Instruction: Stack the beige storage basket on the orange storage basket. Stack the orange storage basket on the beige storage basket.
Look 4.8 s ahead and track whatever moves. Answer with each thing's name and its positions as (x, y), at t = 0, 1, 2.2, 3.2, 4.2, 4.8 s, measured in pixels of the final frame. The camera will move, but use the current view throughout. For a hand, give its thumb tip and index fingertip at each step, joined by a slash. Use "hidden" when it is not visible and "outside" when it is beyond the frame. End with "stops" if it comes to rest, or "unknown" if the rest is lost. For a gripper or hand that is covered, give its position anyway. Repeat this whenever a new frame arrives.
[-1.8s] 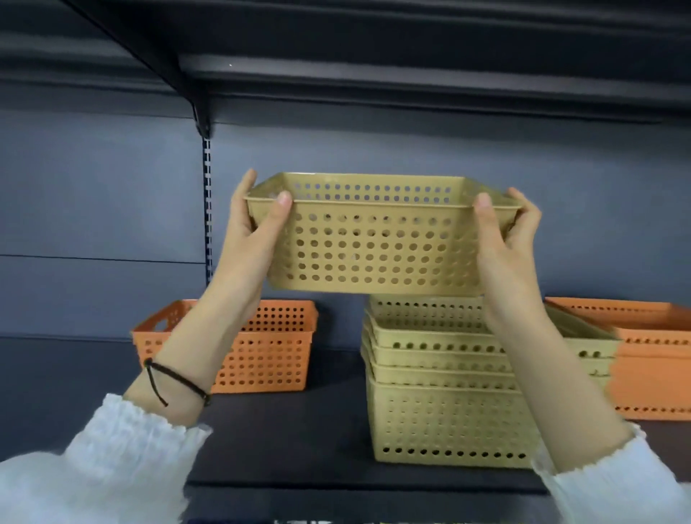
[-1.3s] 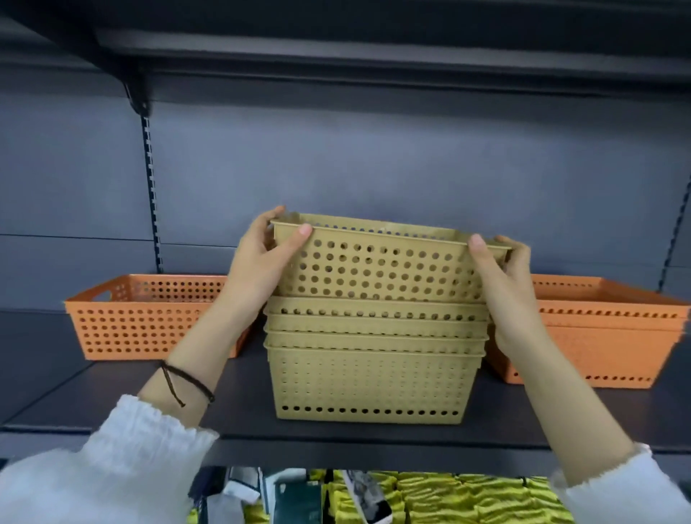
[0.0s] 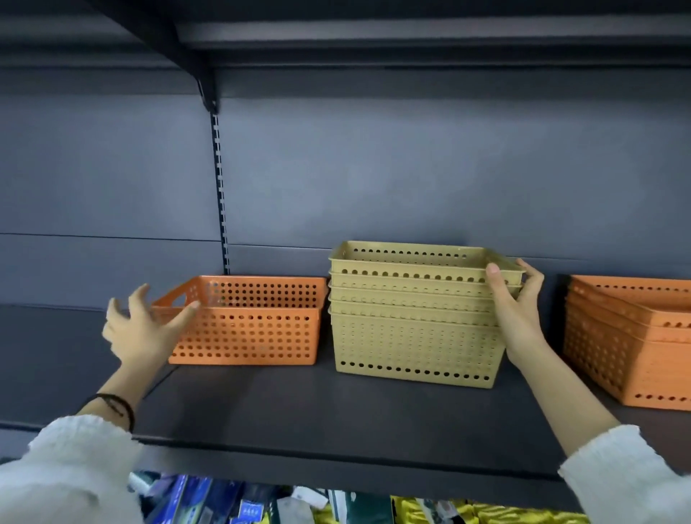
orange perforated basket: (246, 322) (196, 153) outside outside (488, 258) outside
stack of orange baskets: (639, 344) (639, 344) (639, 344) (647, 357) (393, 349) (35, 405)
left hand: (195, 302)/(149, 289) (205, 182)/(168, 160) outside/(674, 212) outside/(600, 294) (201, 447)/(217, 295) outside
right hand: (487, 264)/(511, 258) (489, 263)/(510, 254) outside outside outside/(679, 254) outside

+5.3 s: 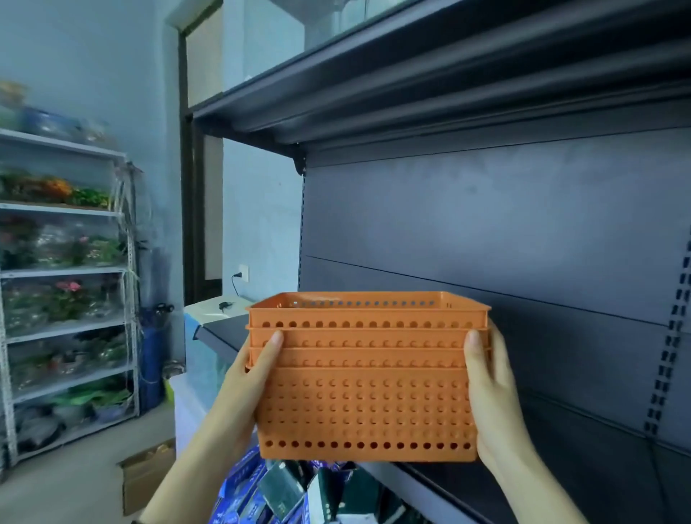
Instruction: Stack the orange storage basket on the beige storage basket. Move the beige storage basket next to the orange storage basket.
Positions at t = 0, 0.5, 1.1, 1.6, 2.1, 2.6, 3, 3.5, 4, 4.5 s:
orange perforated basket: (368, 312) (333, 293) (333, 283) (337, 279) (321, 273) stops
stack of orange baskets: (368, 389) (313, 337) (316, 315) (324, 310) (312, 305) stops
left hand: (285, 332)/(290, 329) (245, 285)/(263, 288) (262, 273)/(275, 275) (277, 272)/(272, 263) (286, 326)/(299, 318) (432, 452)/(460, 433) outside outside outside unknown
right hand: (471, 330)/(471, 311) (352, 301)/(367, 288) (317, 286)/(344, 276) (313, 284)/(340, 272) (319, 352)/(342, 341) outside unknown

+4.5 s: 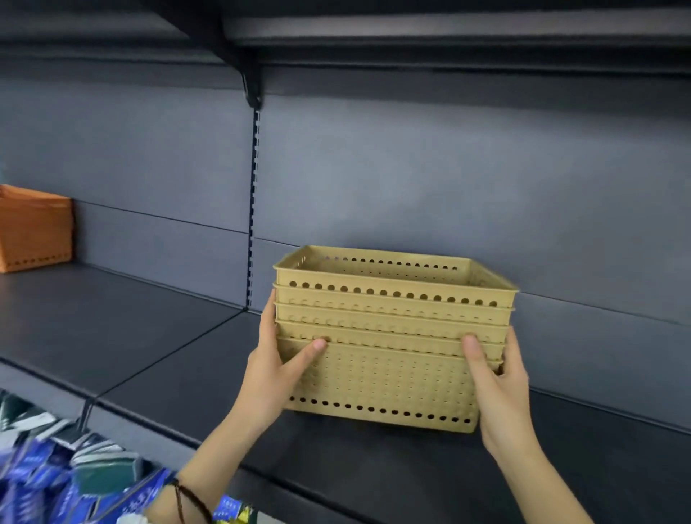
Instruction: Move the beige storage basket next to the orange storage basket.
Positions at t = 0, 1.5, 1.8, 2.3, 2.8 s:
beige perforated basket: (393, 284) outside (18, 217) (50, 216) (85, 215)
stack of beige baskets: (387, 357) outside (24, 279) (55, 269) (90, 262)
left hand: (325, 341)/(286, 287) outside outside outside (2, 228)/outside
right hand: (467, 338)/(486, 306) outside/(13, 231) outside/(49, 231) (14, 243)/(58, 230) (66, 236)/(101, 228)

